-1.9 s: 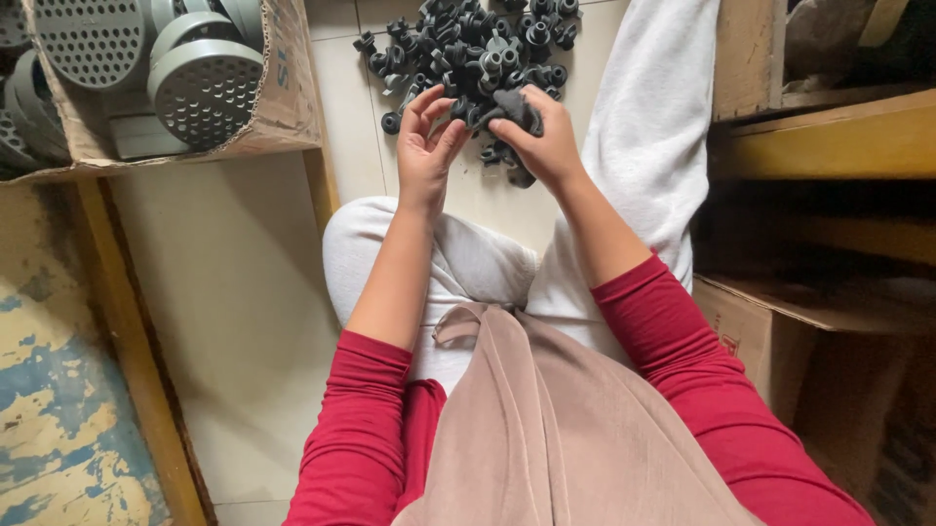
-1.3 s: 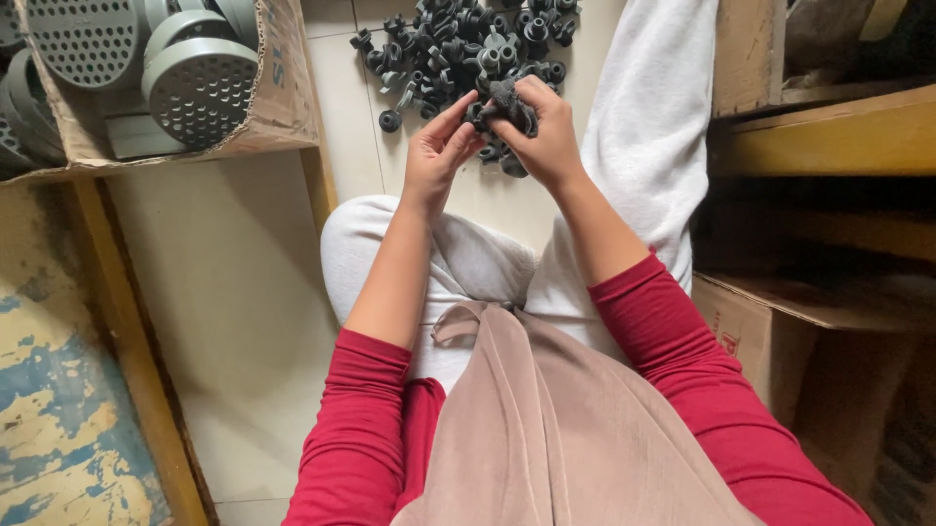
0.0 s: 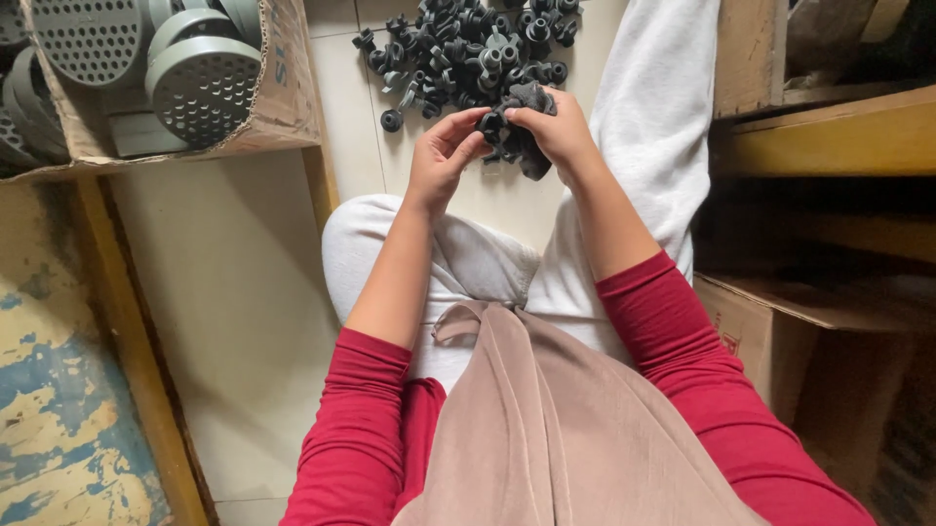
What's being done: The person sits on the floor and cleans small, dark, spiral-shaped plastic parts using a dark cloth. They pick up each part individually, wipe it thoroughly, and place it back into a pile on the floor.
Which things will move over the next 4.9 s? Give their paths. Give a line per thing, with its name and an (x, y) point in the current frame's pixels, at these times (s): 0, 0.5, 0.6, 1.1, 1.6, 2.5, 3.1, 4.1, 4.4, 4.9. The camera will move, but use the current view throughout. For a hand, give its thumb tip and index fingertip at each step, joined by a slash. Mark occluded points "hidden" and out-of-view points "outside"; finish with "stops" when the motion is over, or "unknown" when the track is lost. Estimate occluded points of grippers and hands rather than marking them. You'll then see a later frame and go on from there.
dark gray cloth: (524, 120) (493, 119) (496, 119) (519, 103) (499, 114) (492, 117) (493, 115) (511, 131) (515, 140) (523, 120)
small dark spiral plastic part: (491, 126) (464, 115) (457, 113) (465, 119) (471, 115) (474, 125) (465, 119) (483, 122) (487, 121) (480, 114)
left hand: (483, 135)/(488, 111) (459, 123)/(460, 95) (447, 121)/(452, 93) (454, 124)/(455, 111) (462, 127)/(461, 105) (467, 124)/(467, 118) (452, 121)/(457, 109) (476, 134)/(478, 108) (481, 133)/(478, 106) (478, 127)/(472, 100)
right hand: (508, 111)/(516, 113) (468, 126)/(489, 120) (481, 129)/(493, 118) (499, 109)/(505, 93) (497, 122)/(491, 109) (491, 119)/(487, 106) (478, 111)/(483, 104) (507, 112)/(512, 114) (510, 119)/(522, 124) (509, 101)/(516, 98)

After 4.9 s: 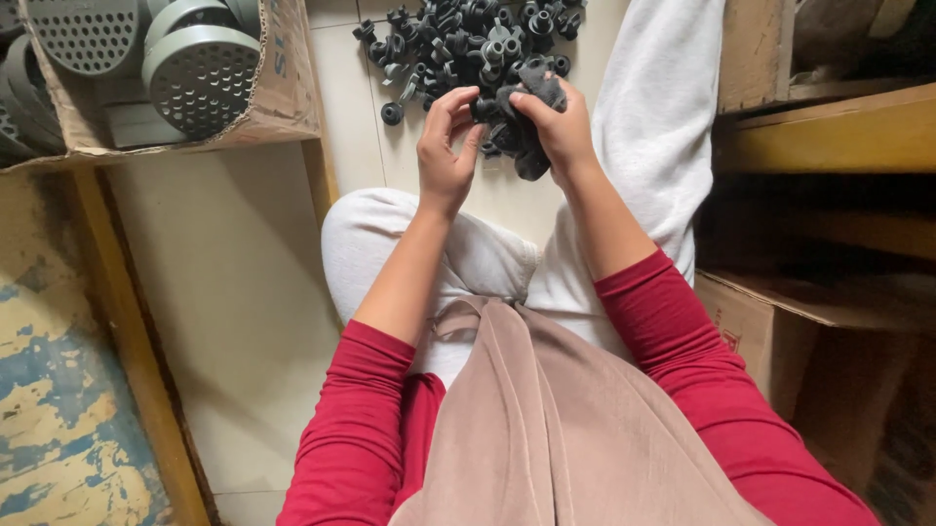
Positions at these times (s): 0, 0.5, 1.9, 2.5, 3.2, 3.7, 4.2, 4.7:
dark gray cloth: (528, 114) (512, 108) (515, 102) (519, 100) (522, 92) (508, 135) (511, 109) (504, 122)
small dark spiral plastic part: (484, 108) (484, 111) (484, 109) (492, 115) (481, 112) (476, 108) (480, 106) (457, 102)
left hand: (482, 122)/(476, 93) (482, 124)/(479, 97) (485, 121)/(481, 94) (493, 125)/(489, 98) (469, 116)/(474, 96) (474, 115)/(465, 90) (482, 122)/(475, 98) (436, 105)/(443, 89)
right hand: (514, 95)/(520, 92) (498, 111)/(510, 113) (498, 99)/(506, 99) (509, 103)/(522, 114) (512, 94)/(507, 81) (496, 119)/(506, 119) (497, 102)/(496, 93) (489, 122)/(482, 108)

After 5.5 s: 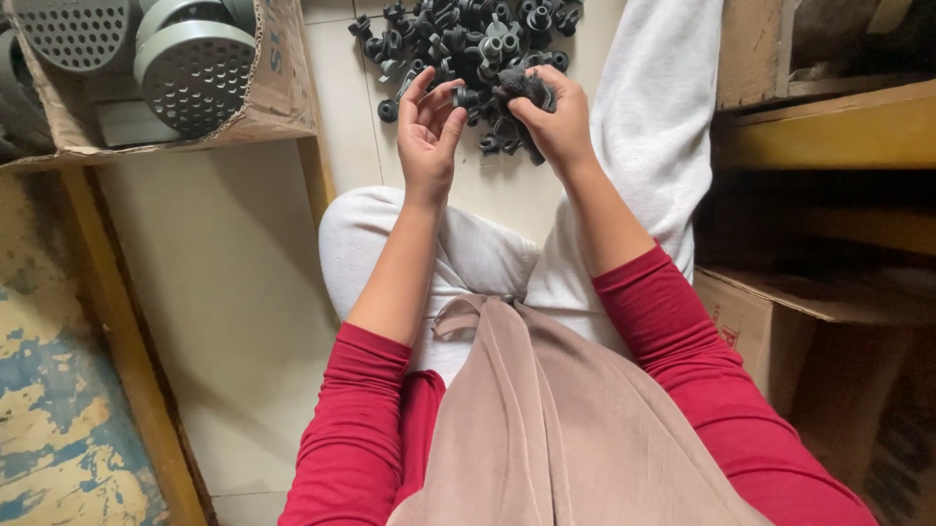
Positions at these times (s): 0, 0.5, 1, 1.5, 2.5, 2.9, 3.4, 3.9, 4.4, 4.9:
dark gray cloth: (522, 96) (505, 101) (520, 91) (511, 105) (530, 87) (518, 103) (512, 116) (506, 122) (495, 132) (513, 133)
small dark spiral plastic part: (467, 99) (472, 102) (481, 114) (481, 116) hidden hidden hidden hidden hidden hidden
small dark spiral plastic part: (388, 110) (388, 110) (388, 110) (388, 110) (388, 110) (419, 118) (468, 132) (472, 123) (477, 113) (486, 135)
left hand: (460, 110)/(430, 72) (471, 116)/(439, 74) (488, 129)/(450, 74) (492, 130)/(445, 75) outside (411, 130)/(389, 105) (475, 143)/(470, 118) (489, 129)/(476, 97) (478, 123)/(473, 105) (492, 142)/(492, 110)
right hand: (513, 100)/(518, 97) (490, 109)/(489, 94) (518, 104)/(514, 93) (512, 110)/(497, 95) (554, 43)/(549, 38) (566, 45)/(529, 48) (526, 78)/(512, 74) (505, 104)/(499, 94) (481, 124)/(487, 113) (506, 112)/(512, 110)

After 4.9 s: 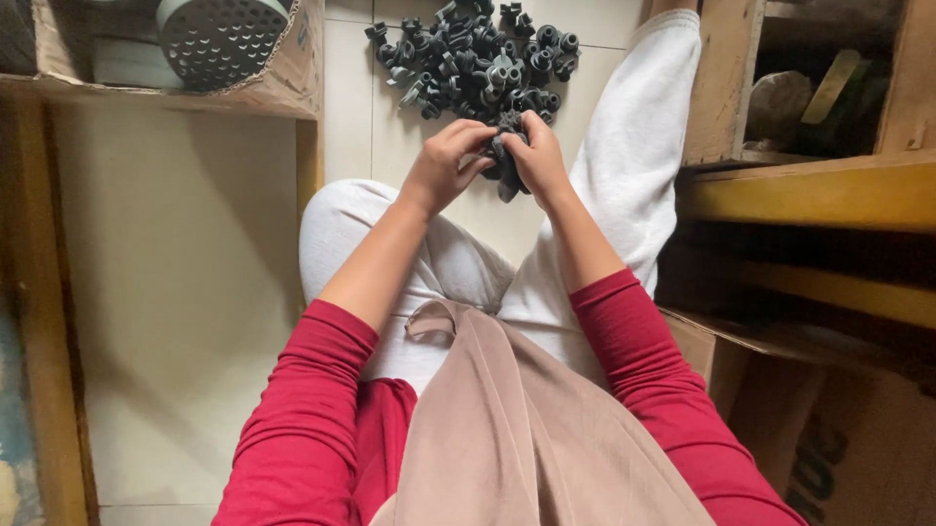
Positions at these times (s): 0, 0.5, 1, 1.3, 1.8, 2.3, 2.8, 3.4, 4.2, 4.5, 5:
dark gray cloth: (507, 155) (521, 129) (513, 132) (511, 144) (508, 147) (506, 153) (510, 139) (500, 149) (502, 141) (518, 130) (506, 144)
small dark spiral plastic part: (490, 148) (492, 119) (493, 127) (490, 138) (492, 145) (493, 137) (479, 116) (482, 118) (491, 131) (491, 130) (490, 141)
left hand: (490, 158)/(496, 128) (485, 133)/(484, 104) (485, 134)/(493, 112) (487, 136)/(495, 129) (490, 139)/(493, 136) (493, 149)/(488, 127) (478, 126)/(467, 102) (471, 122)/(472, 104) (483, 144)/(486, 119) (480, 137)/(484, 116) (480, 139)/(480, 135)
right hand: (504, 135)/(509, 135) (523, 114)/(518, 102) (513, 129)/(498, 122) (505, 145)/(492, 133) (508, 138)/(506, 130) (506, 135)/(510, 147) (501, 129)/(508, 117) (497, 136)/(499, 131) (501, 122)/(499, 117) (516, 136)/(501, 121) (493, 148)/(497, 134)

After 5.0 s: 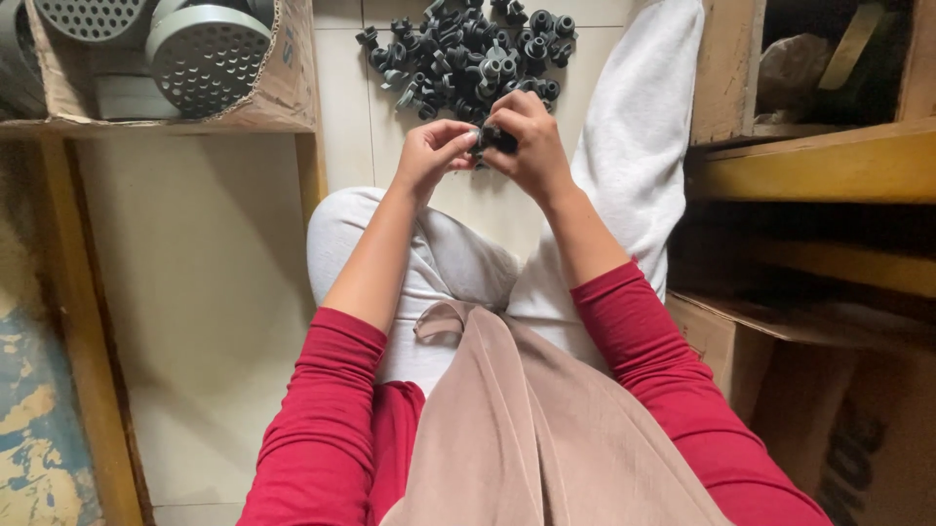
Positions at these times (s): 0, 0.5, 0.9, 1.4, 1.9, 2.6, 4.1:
dark gray cloth: (500, 140) (507, 158) (498, 168) (495, 140) (498, 132) (498, 131) (508, 135)
small dark spiral plastic part: (483, 139) (482, 140) (466, 117) (482, 133) (474, 128) (479, 125) (472, 118)
left hand: (475, 137)/(475, 132) (479, 138)/(483, 123) (459, 124)/(463, 101) (481, 151)/(480, 128) (483, 144)/(465, 108) (478, 139)/(477, 118) (464, 125)/(468, 110)
right hand: (488, 146)/(490, 131) (492, 137)/(495, 145) (484, 154)/(477, 145) (492, 113)/(490, 110) (487, 119)/(488, 102) (493, 116)/(487, 106) (504, 116)/(507, 98)

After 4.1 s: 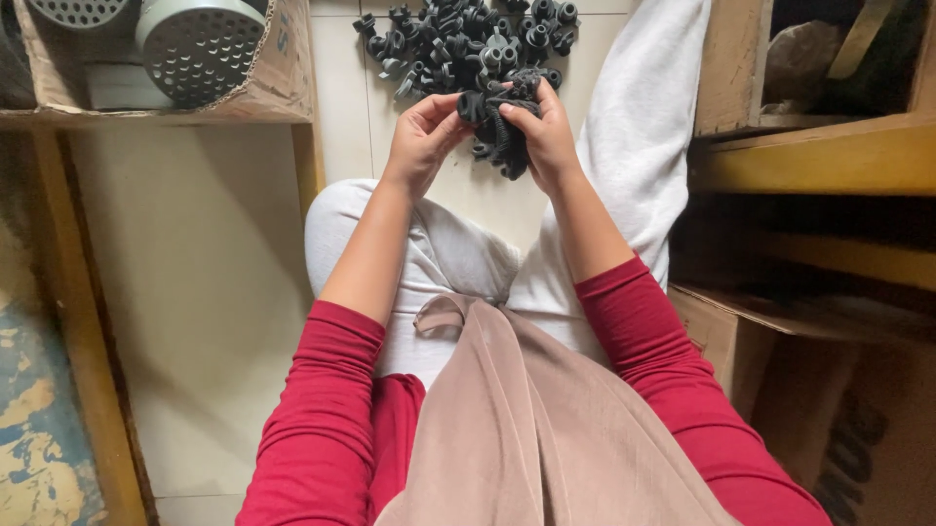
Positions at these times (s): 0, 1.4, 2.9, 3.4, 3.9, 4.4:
dark gray cloth: (507, 124) (497, 120) (507, 103) (534, 89) (507, 101) (528, 92)
small dark spiral plastic part: (471, 107) (475, 109) (470, 107) (491, 126) (481, 115) (486, 116)
left hand: (462, 115)/(466, 99) (472, 119)/(467, 103) (463, 115)/(464, 99) (483, 131)/(485, 117) (475, 123)/(474, 116) (478, 124)/(476, 116)
right hand: (503, 105)/(506, 87) (499, 114)/(512, 106) (503, 105)/(521, 99) (522, 86)/(541, 84) (494, 109)/(511, 101) (513, 93)/(537, 88)

